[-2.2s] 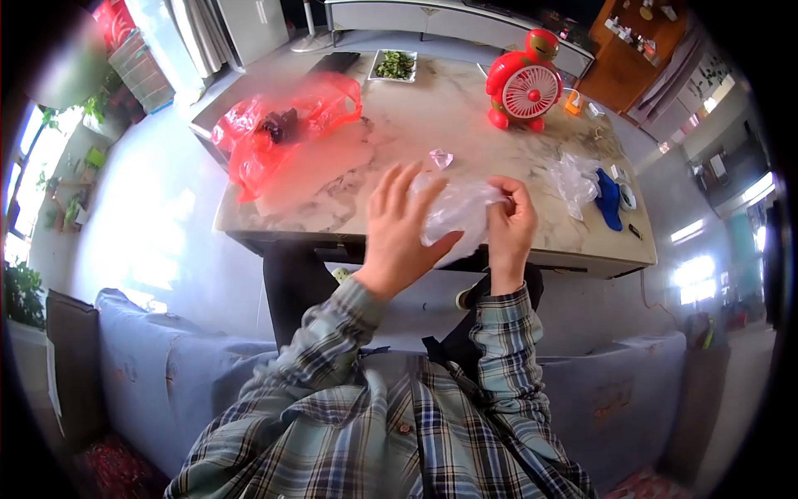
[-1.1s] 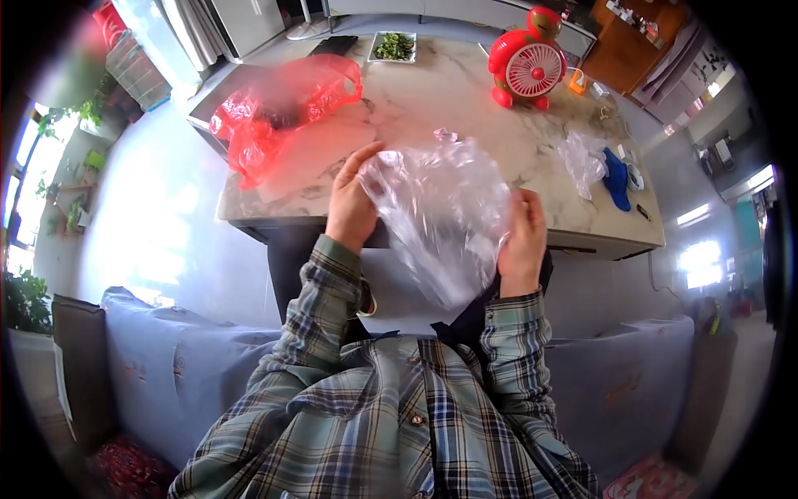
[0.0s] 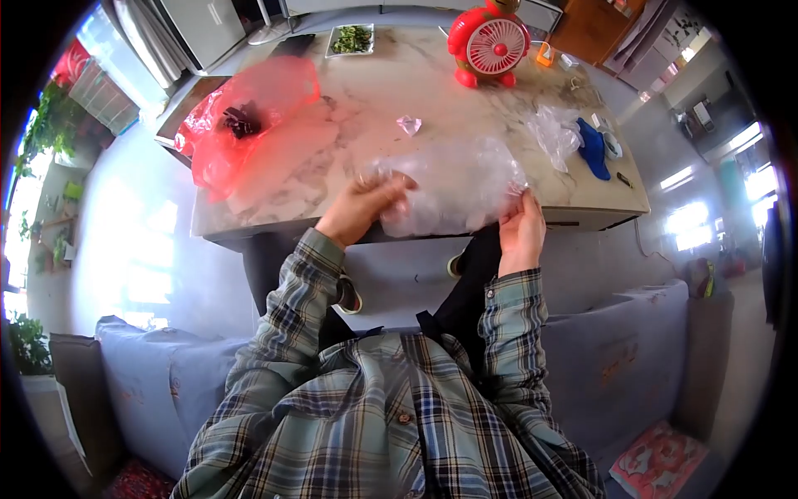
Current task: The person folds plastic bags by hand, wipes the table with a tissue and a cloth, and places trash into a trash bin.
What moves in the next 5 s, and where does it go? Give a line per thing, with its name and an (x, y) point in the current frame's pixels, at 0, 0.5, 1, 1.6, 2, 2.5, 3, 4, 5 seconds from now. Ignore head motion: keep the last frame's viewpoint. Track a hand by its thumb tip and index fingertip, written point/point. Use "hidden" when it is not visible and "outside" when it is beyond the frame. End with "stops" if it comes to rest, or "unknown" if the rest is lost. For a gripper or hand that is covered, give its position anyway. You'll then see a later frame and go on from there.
small clear plastic bag: (451, 185) (452, 196) (431, 113) (434, 107) stops
large clear plastic bag: (554, 133) (554, 133) (554, 133) (531, 139) (567, 126) (568, 124) (439, 107) (400, 79) (403, 35)
left hand: (399, 177)/(408, 176) (399, 188)/(392, 171) (428, 117)/(418, 96) (527, 137)/(513, 113) (524, 146)/(501, 79) (438, 102)/(453, 107) (325, 119)/(317, 109) (296, 50)/(293, 45) outside
right hand: (532, 189)/(527, 189) (514, 196)/(501, 187) (541, 175)/(556, 165) (589, 143)/(585, 141) (620, 155)/(609, 137) (619, 172)/(622, 178) (546, 143)/(547, 141) (482, 2)/(483, 11) (491, 17)/(506, 9)

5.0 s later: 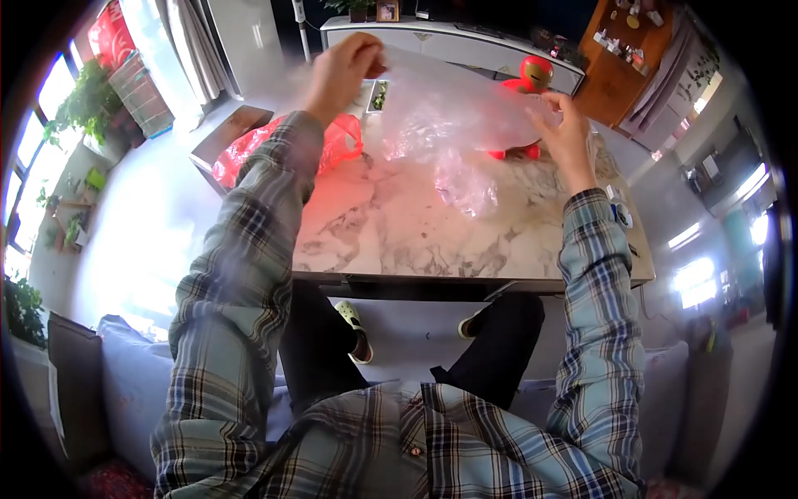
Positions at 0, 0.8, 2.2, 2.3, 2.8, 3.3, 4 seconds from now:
large clear plastic bag: (449, 110) (477, 136) (450, 234) (457, 238) (458, 290) (606, 176) (547, 244)
left hand: (375, 48)/(381, 47) (374, 161)/(381, 162) (349, 184)/(357, 193) (351, 187)/(364, 194) (365, 229)/(377, 241) (531, 140)/(525, 117) (491, 254)/(498, 243)
right hand: (532, 106)/(546, 97) (568, 119)/(560, 124) (567, 245)/(563, 254) (573, 254)/(568, 261) (552, 297)/(536, 298) (670, 240)/(665, 232) (602, 260)/(601, 269)

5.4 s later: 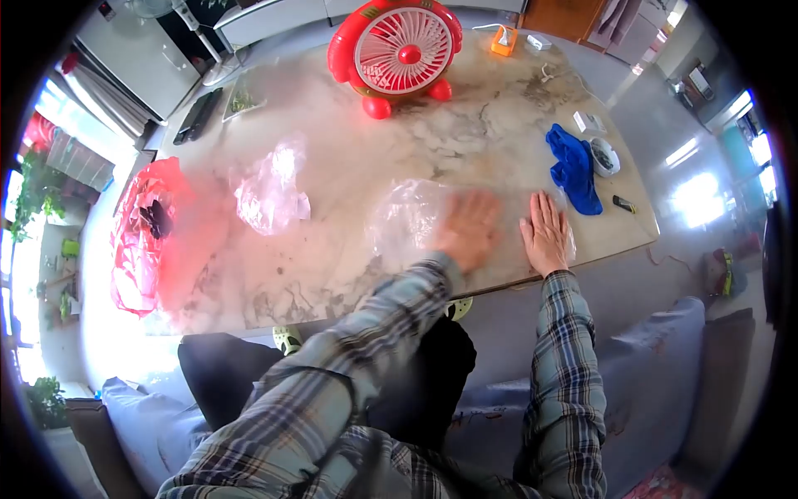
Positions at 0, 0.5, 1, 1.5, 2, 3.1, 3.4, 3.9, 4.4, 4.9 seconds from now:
large clear plastic bag: (449, 225) (471, 231) (483, 207) (456, 203) (427, 201) (446, 217) (444, 207) (447, 195) (447, 189) (452, 183)
left hand: (499, 233)/(494, 199) (421, 262)/(434, 236) (394, 195)/(392, 191) (525, 265)/(529, 216) (459, 266)/(464, 233) (406, 257)/(445, 232) (431, 252)/(448, 243) (443, 201)/(430, 201) (439, 198)/(437, 195) (442, 184)/(435, 168)
right hand: (524, 220)/(537, 192) (527, 238)/(541, 197) (558, 219)/(564, 216) (553, 216)/(564, 215) (503, 262)/(494, 242) (457, 182)/(468, 175) (458, 184)/(468, 177) (448, 226)/(447, 208) (454, 206)/(457, 199) (456, 199)/(460, 196)

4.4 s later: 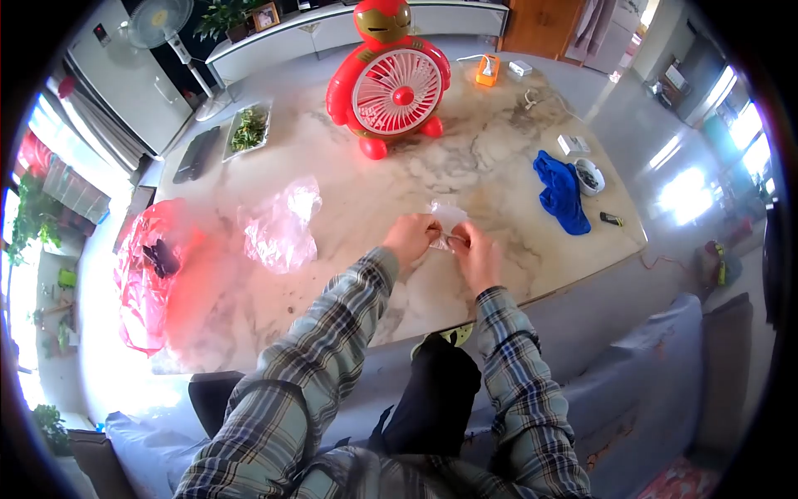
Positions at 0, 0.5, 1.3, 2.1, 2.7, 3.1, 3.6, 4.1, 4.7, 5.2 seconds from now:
small clear plastic bag: (282, 227) (282, 227) (282, 227) (282, 227) (282, 227) (282, 227) (272, 219) (221, 274) (359, 258) (298, 229)
large clear plastic bag: (445, 225) (449, 218) (342, 433) (233, 436) (159, 313) hidden hidden hidden hidden hidden
left hand: (438, 234)/(435, 231) (439, 220)/(432, 204) (324, 435)/(339, 425) (222, 429)/(220, 419) (139, 349)/(113, 350) (126, 343)/(125, 336) (173, 368)/(166, 356) (199, 300)/(205, 277) (161, 301)/(171, 306) (252, 292)/(226, 235)
right hand: (453, 241)/(455, 234) (454, 233)/(457, 230) (339, 428)/(335, 411) (241, 453)/(242, 428) (162, 318)/(167, 310) (151, 284)/(155, 273) (294, 224)/(309, 214) (293, 308)/(296, 294) (482, 291)/(481, 289) (422, 298)/(420, 287)

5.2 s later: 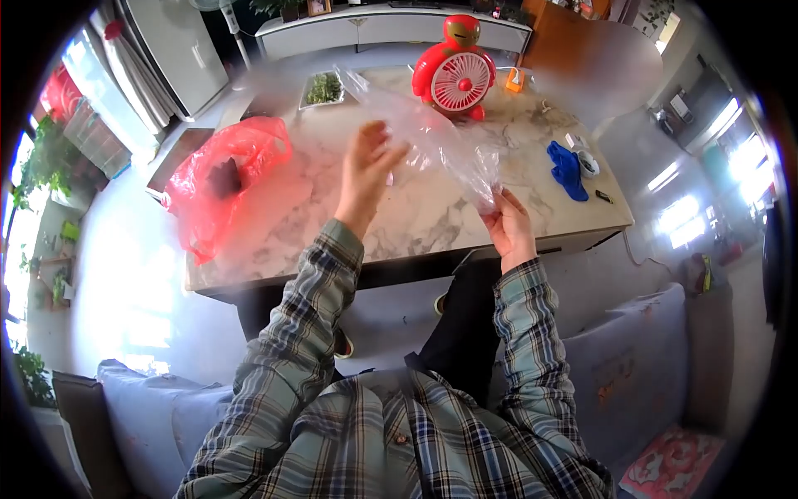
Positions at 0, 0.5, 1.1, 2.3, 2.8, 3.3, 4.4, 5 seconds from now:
small clear plastic bag: (424, 135) (423, 169) (401, 159) (399, 259) (229, 244) (238, 237) (415, 164) (454, 119)
left hand: (407, 152)/(379, 123) (366, 128)/(370, 130) (328, 137)/(350, 144) (402, 285)/(405, 264) (229, 242)/(233, 235) (258, 234)/(252, 235) (420, 169)/(432, 166) (466, 106)/(463, 104)
right hand: (496, 191)/(493, 186) (500, 197)/(499, 195) (489, 172)/(499, 154) (412, 278)/(414, 260) (463, 313)/(464, 305) (480, 276)/(475, 274) (546, 320)/(542, 318) (643, 292)/(641, 288)

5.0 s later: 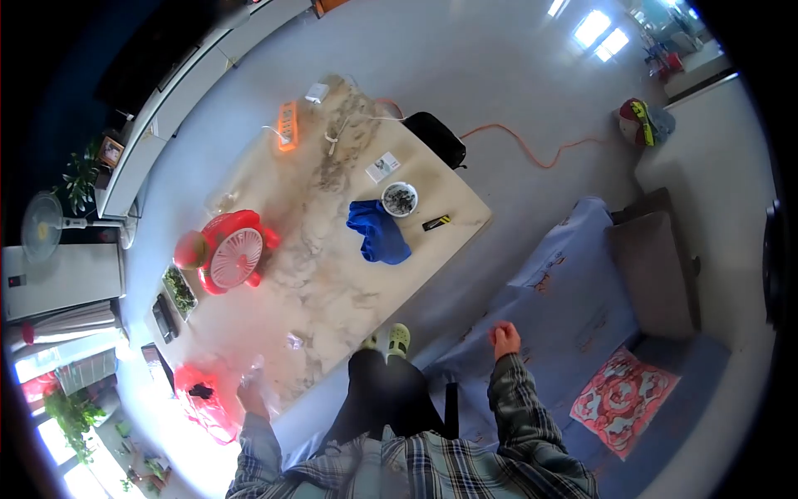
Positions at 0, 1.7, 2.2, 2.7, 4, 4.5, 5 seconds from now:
small clear plastic bag: (256, 382) (454, 312) (337, 342) (290, 429) (302, 386) (255, 332) (268, 350)
crumpled tissue: (295, 339) (295, 339) (295, 339) (295, 339) (295, 339) (295, 339) (308, 369)
trash bin with black liner: (435, 138) (509, 113) (525, 172) (386, 338) (307, 406) (284, 397) (294, 393)
left hand: (253, 378)/(251, 371) (446, 317)/(432, 314) (327, 346)/(322, 343) (281, 432)/(275, 435) (307, 385)/(304, 377) (254, 331)/(253, 321) (269, 348)/(269, 337)
right hand: (498, 327)/(495, 323) (553, 154)/(551, 147) (612, 198)/(610, 189) (506, 288)/(496, 268) (353, 369)/(354, 356) (346, 368)/(352, 362) (360, 372)/(366, 364)

